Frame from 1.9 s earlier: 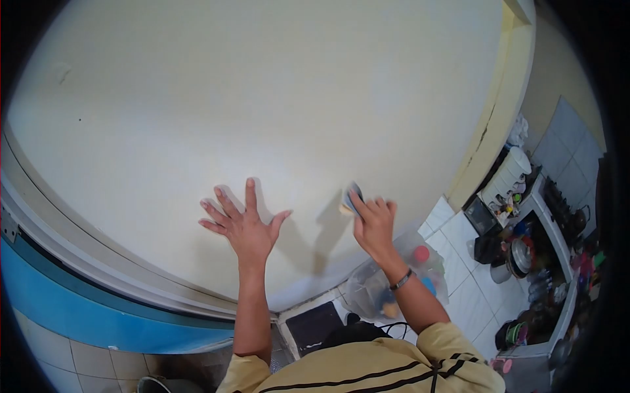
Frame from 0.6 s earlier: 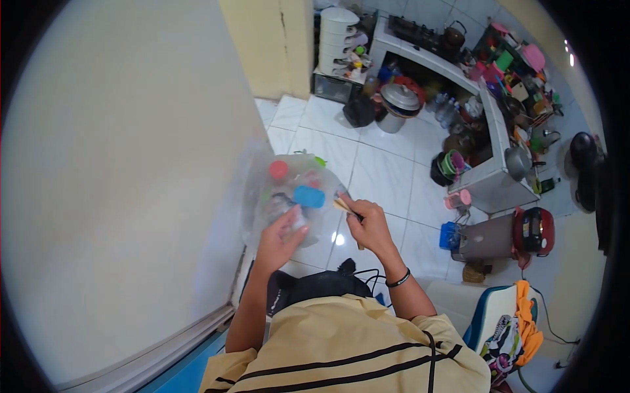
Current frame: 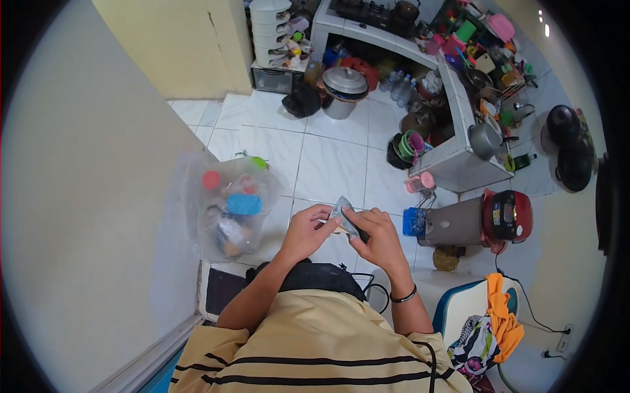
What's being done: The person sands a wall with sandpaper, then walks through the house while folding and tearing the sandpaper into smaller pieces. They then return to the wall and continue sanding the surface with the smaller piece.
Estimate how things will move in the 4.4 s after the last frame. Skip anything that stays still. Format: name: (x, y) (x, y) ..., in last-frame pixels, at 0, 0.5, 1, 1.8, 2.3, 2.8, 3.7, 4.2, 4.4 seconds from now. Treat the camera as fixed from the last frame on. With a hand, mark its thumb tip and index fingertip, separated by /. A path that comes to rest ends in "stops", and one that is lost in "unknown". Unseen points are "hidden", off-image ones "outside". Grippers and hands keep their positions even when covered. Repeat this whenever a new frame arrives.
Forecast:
worn gray sandpaper sheet: (345, 217) (366, 177) (343, 77) (327, 32) (324, 35) stops
left hand: (338, 220)/(336, 211) (346, 167)/(347, 154) (326, 70)/(326, 60) (330, 37)/(307, 30) (325, 39)/(299, 32) (328, 37)/(303, 31) (325, 39)/(304, 33) stops
right hand: (356, 237)/(347, 210) (374, 181)/(372, 155) (354, 81)/(353, 59) (331, 34)/(330, 34) (329, 33)/(328, 36) (332, 33)/(329, 37) (330, 31)/(324, 36) (332, 36)/(324, 38) (332, 37)/(324, 39)

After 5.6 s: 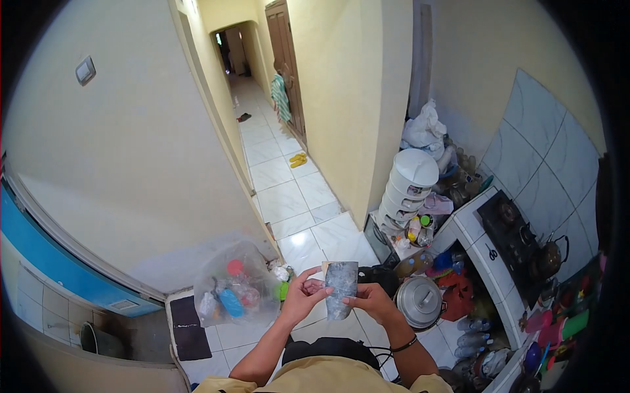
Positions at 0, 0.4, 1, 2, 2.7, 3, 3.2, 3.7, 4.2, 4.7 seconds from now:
worn gray sandpaper sheet: (342, 289) (347, 284) (348, 286) (340, 288) (341, 288) (343, 286) (343, 285) (324, 273) (296, 242) (297, 232)
left hand: (331, 290)/(323, 269) (336, 295)/(328, 272) (335, 295)/(330, 272) (325, 306)/(322, 282) (325, 305)/(323, 282) (325, 303)/(323, 280) (324, 299)/(320, 276) (308, 286)/(302, 267) (281, 254)/(276, 241) (285, 246)/(280, 230)
right hand: (344, 302)/(341, 297) (349, 297)/(346, 294) (352, 297)/(347, 293) (344, 297)/(339, 292) (347, 296)/(341, 292) (348, 295)/(342, 292) (348, 293)/(342, 290) (330, 278)/(325, 275) (302, 256)/(299, 254) (300, 246)/(300, 246)

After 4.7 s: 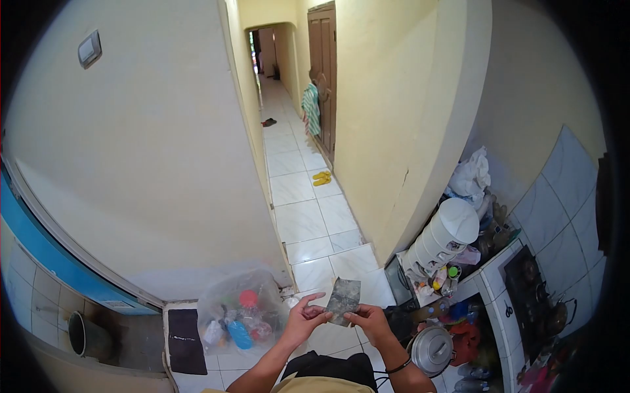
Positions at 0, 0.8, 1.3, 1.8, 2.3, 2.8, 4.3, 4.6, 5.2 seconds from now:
worn gray sandpaper sheet: (344, 300) (377, 277) (390, 275) (394, 274) (413, 270) (403, 229) (330, 127) (312, 126) (286, 106)
left hand: (330, 316)/(324, 295) (371, 293)/(359, 279) (388, 291)/(376, 278) (392, 290)/(380, 278) (409, 286)/(397, 273) (400, 241)/(390, 228) (327, 131)/(324, 129) (308, 128)/(306, 127) (285, 108)/(281, 107)
right hand: (346, 316)/(344, 314) (382, 293)/(377, 294) (395, 290)/(388, 291) (400, 289)/(393, 289) (419, 282)/(414, 282) (407, 239)/(406, 241) (330, 131)/(329, 133) (312, 129)/(312, 131) (287, 106)/(287, 108)

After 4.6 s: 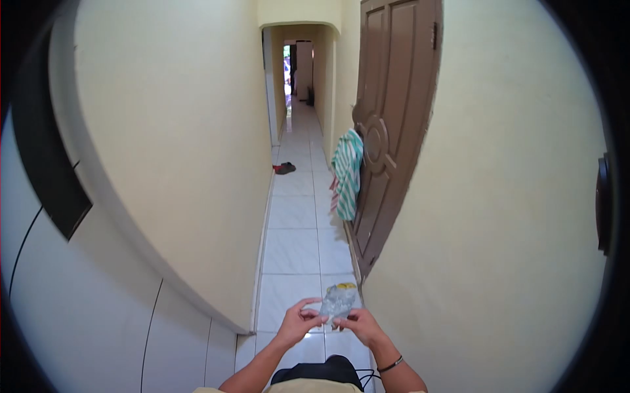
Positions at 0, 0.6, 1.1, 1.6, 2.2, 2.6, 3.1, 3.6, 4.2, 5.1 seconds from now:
worn gray sandpaper sheet: (338, 305) (293, 189) (288, 148) (290, 129) (307, 115) (311, 106) (305, 96) (300, 93) (303, 89) (305, 86)
left hand: (325, 318)/(322, 300) (287, 198)/(282, 190) (283, 150)/(283, 151) (287, 131)/(287, 133) (304, 116)/(305, 117) (308, 106)/(308, 107) (302, 97)/(302, 97) (298, 93)/(298, 94) (301, 89)/(301, 90) (304, 85)/(304, 86)
right hand: (335, 321)/(333, 322) (295, 192)/(295, 198) (288, 152)/(289, 155) (290, 131)/(289, 133) (307, 116)/(305, 117) (311, 106)/(310, 106) (306, 95)/(305, 96) (301, 92)/(300, 94) (303, 89)/(303, 90) (306, 86)/(305, 87)

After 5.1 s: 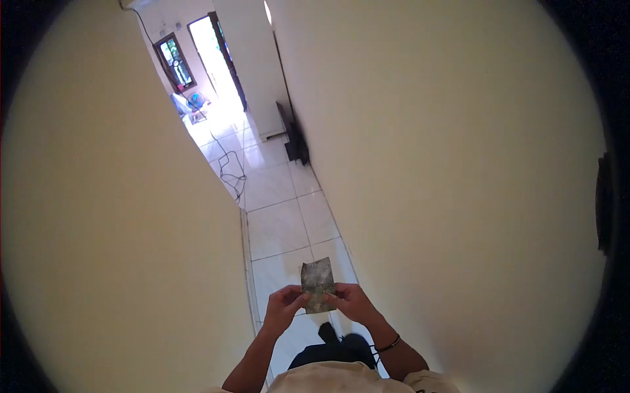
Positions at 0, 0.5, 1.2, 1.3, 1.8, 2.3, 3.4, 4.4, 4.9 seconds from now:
worn gray sandpaper sheet: (319, 285) (267, 205) (234, 122) (234, 118) (239, 128) (236, 135) (276, 107) (275, 97) (283, 94)
left hand: (307, 295)/(307, 291) (260, 216)/(259, 214) (226, 125)/(226, 127) (227, 123)/(227, 124) (232, 130)/(233, 132) (229, 138)/(229, 140) (270, 106)/(270, 109) (272, 97)/(273, 100) (278, 98)/(278, 97)
right hand: (325, 295)/(321, 294) (271, 209)/(270, 213) (238, 125)/(238, 130) (237, 118)/(237, 125) (246, 125)/(249, 131) (263, 18)/(246, 30) (303, 43)/(294, 53) (283, 90)/(285, 89) (278, 94)/(288, 95)

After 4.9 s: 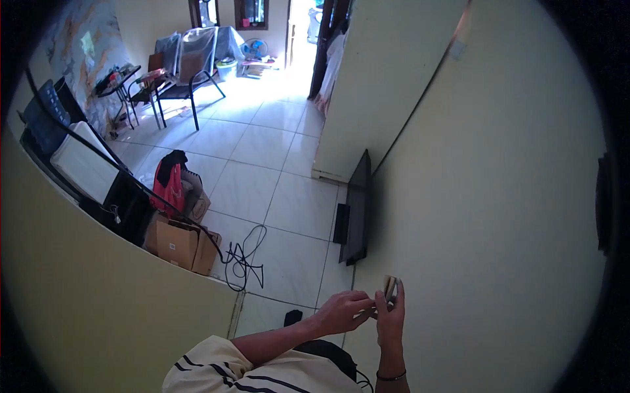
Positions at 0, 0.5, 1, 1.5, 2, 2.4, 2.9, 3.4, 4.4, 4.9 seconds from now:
worn gray sandpaper sheet: (387, 298) (393, 297) (384, 307) (366, 377) outside outside outside stops
left hand: (370, 311)/(373, 306) (371, 312)/(375, 305) (362, 321)/(369, 314) (353, 379)/(360, 370) outside outside outside stops
right hand: (378, 293)/(394, 281) (385, 295)/(402, 282) (384, 310)/(404, 294) (359, 384)/(360, 374) outside outside outside stops

